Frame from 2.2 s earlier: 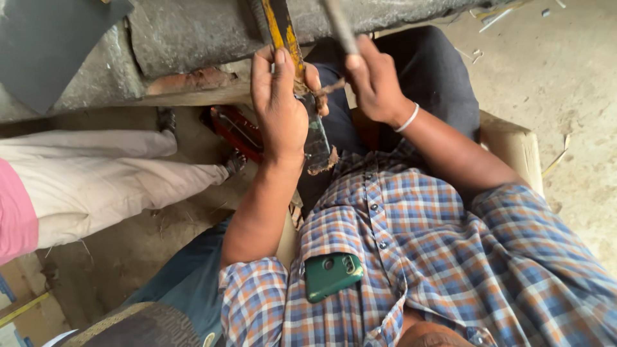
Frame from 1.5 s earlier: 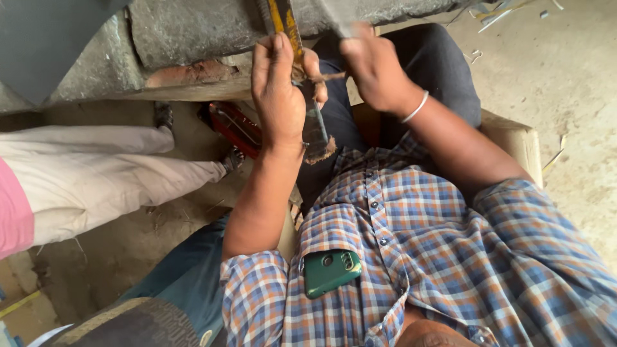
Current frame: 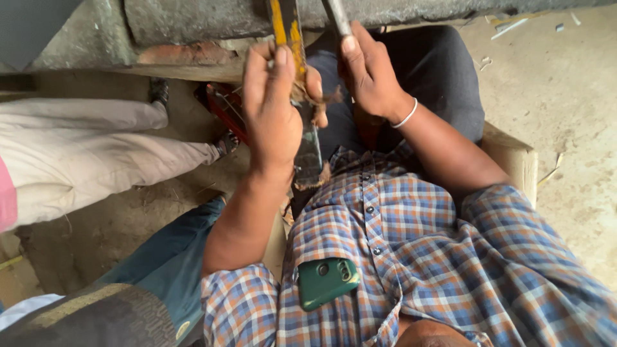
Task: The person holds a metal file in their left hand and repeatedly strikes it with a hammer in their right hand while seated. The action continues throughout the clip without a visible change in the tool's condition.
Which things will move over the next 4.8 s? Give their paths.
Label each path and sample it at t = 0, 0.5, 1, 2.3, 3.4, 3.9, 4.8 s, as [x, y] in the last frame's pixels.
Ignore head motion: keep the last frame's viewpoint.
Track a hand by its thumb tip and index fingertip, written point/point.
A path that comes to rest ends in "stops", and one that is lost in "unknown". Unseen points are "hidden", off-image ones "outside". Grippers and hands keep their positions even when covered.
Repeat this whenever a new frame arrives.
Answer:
yellow and black serrated blade (file) with taped handle: [291, 46] [293, 34] [298, 53] [288, 53] [280, 64] [291, 88] [285, 45]
hammer with gray metal handle: [337, 15] [438, 29] [363, 24] [436, 15] [429, 17] [360, 22] [389, 27]
left hand: [286, 58]/[297, 57] [281, 37]/[296, 39] [286, 65]/[300, 64] [278, 68]/[295, 65] [268, 78]/[283, 76] [282, 108]/[296, 102] [272, 51]/[285, 49]
right hand: [361, 46]/[347, 47] [397, 50]/[374, 37] [373, 51]/[360, 55] [403, 53]/[392, 36] [390, 38]/[373, 31] [364, 54]/[353, 52] [382, 56]/[366, 42]

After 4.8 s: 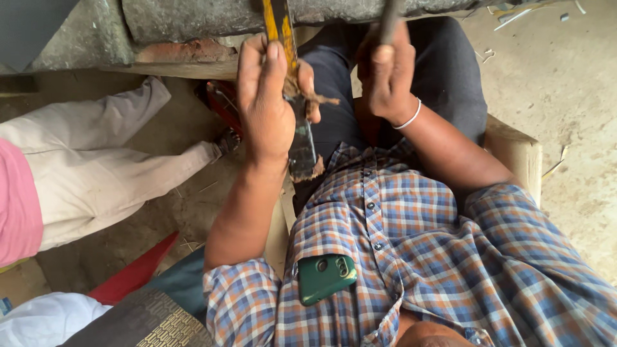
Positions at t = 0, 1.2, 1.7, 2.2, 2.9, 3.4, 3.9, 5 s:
yellow and black serrated blade (file) with taped handle: [283, 40] [286, 44] [287, 44] [283, 43] [287, 38] [291, 35] [285, 32] [265, 57]
hammer with gray metal handle: [389, 19] [359, 28] [360, 27] [358, 27] [331, 20] [325, 23] [330, 23] [357, 16]
left hand: [271, 47]/[284, 44] [277, 49]/[283, 48] [279, 52]/[286, 51] [276, 52]/[283, 48] [280, 47]/[289, 48] [280, 34]/[290, 36] [273, 31]/[289, 33] [254, 73]/[269, 68]
right hand: [382, 50]/[366, 35] [361, 54]/[345, 45] [362, 53]/[346, 47] [361, 53]/[346, 47] [338, 41]/[321, 37] [333, 47]/[327, 44] [350, 43]/[337, 47] [364, 44]/[350, 39]

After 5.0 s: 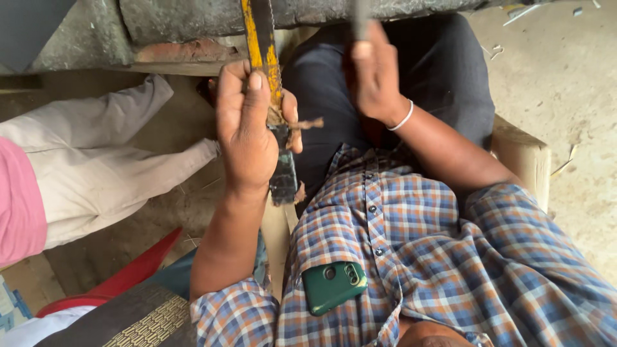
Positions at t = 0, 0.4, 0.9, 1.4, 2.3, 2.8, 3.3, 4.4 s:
yellow and black serrated blade (file) with taped handle: [264, 62] [276, 75] [272, 80] [274, 40] [284, 57] [283, 51] [272, 53] [272, 108]
hammer with gray metal handle: [361, 17] [352, 22] [348, 26] [322, 21] [348, 38] [331, 38] [313, 39] [342, 39]
left hand: [253, 78]/[268, 73] [266, 83]/[280, 78] [264, 92]/[277, 85] [252, 26]/[270, 21] [268, 44]/[274, 39] [272, 40]/[281, 42] [264, 57]/[274, 59] [259, 123]/[269, 114]
right hand: [367, 47]/[353, 40] [351, 50]/[337, 42] [355, 54]/[340, 52] [329, 47]/[326, 43] [351, 48]/[334, 48] [338, 46]/[319, 50] [337, 58]/[316, 37] [349, 55]/[324, 40]

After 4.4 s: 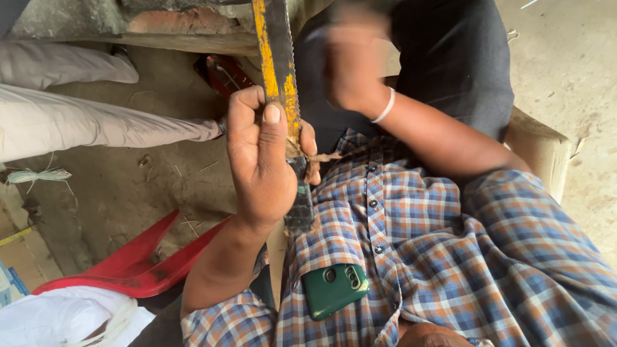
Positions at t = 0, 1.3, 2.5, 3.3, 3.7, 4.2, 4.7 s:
yellow and black serrated blade (file) with taped handle: [281, 89] [267, 95] [273, 16] [261, 14] [274, 11] [276, 6] [281, 9]
hammer with gray metal handle: [359, 13] [414, 24] [341, 19] outside [361, 6] [356, 6] [342, 12]
left hand: [266, 105]/[277, 96] [261, 110]/[265, 94] [269, 29]/[251, 35] [267, 29]/[278, 37] [272, 25]/[288, 44] [271, 21]/[287, 38] [276, 21]/[286, 29]
right hand: [366, 32]/[337, 14] [382, 50]/[359, 34] [346, 50]/[327, 20] [349, 37]/[335, 33] [363, 41]/[345, 17] [360, 39]/[338, 24] [350, 37]/[331, 14]

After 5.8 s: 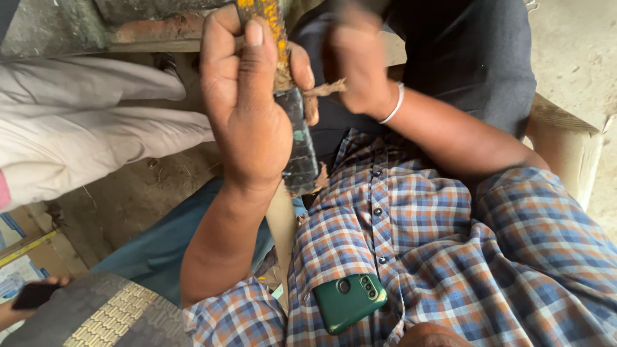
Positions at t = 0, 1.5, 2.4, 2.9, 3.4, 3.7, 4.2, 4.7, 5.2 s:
yellow and black serrated blade (file) with taped handle: [268, 21] [260, 95] [273, 99] [259, 121] [253, 139] [263, 139] [246, 143] [249, 75] [257, 47]
hammer with gray metal handle: [355, 10] [354, 3] [331, 5] [320, 8] [324, 13] [324, 14] [409, 15] [399, 18] [357, 15]
left hand: [243, 22]/[266, 27] [262, 118]/[270, 108] [272, 119]/[280, 112] [258, 144]/[266, 130] [254, 174]/[265, 160] [264, 181]/[271, 165] [247, 178]/[259, 163] [240, 89]/[258, 95] [235, 51]/[252, 55]
right hand: [362, 37]/[334, 16] [360, 36]/outside [342, 32]/[319, 15] [333, 35]/[314, 15] [329, 44]/[310, 14] [333, 46]/[314, 24] [351, 45]/[333, 38] [362, 44]/[328, 25] [346, 27]/[319, 33]

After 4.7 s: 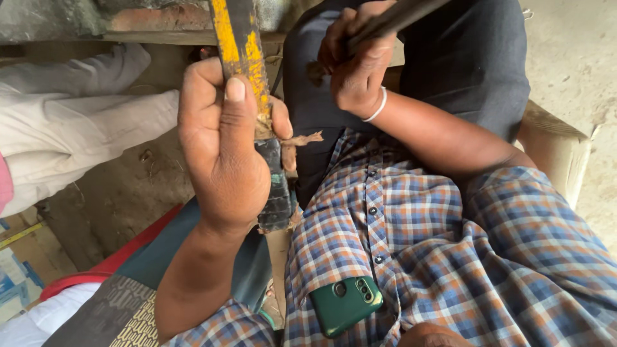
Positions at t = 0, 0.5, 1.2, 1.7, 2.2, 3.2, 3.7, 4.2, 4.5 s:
yellow and black serrated blade (file) with taped handle: [245, 66] [254, 38] [266, 37] [269, 31] [279, 29] [298, 36] [286, 32] [293, 26] [291, 25]
hammer with gray metal handle: [397, 17] [356, 13] [336, 15] [418, 19] [390, 17] [338, 12] hidden hidden hidden
left hand: [236, 80]/[254, 87] [232, 40]/[249, 45] [240, 36]/[261, 36] [245, 28]/[270, 36] [256, 30]/[273, 23] [276, 17]/[258, 2] [271, 12]/outside [278, 5]/outside [273, 9]/[262, 3]
right hand: [359, 42]/[327, 22] [344, 24]/[317, 30] [340, 30]/[319, 12] [393, 52]/[367, 24] [352, 17]/[334, 28] [334, 32]/[316, 12] [355, 30]/[331, 42] [360, 25]/[336, 33] [363, 28]/[338, 35]

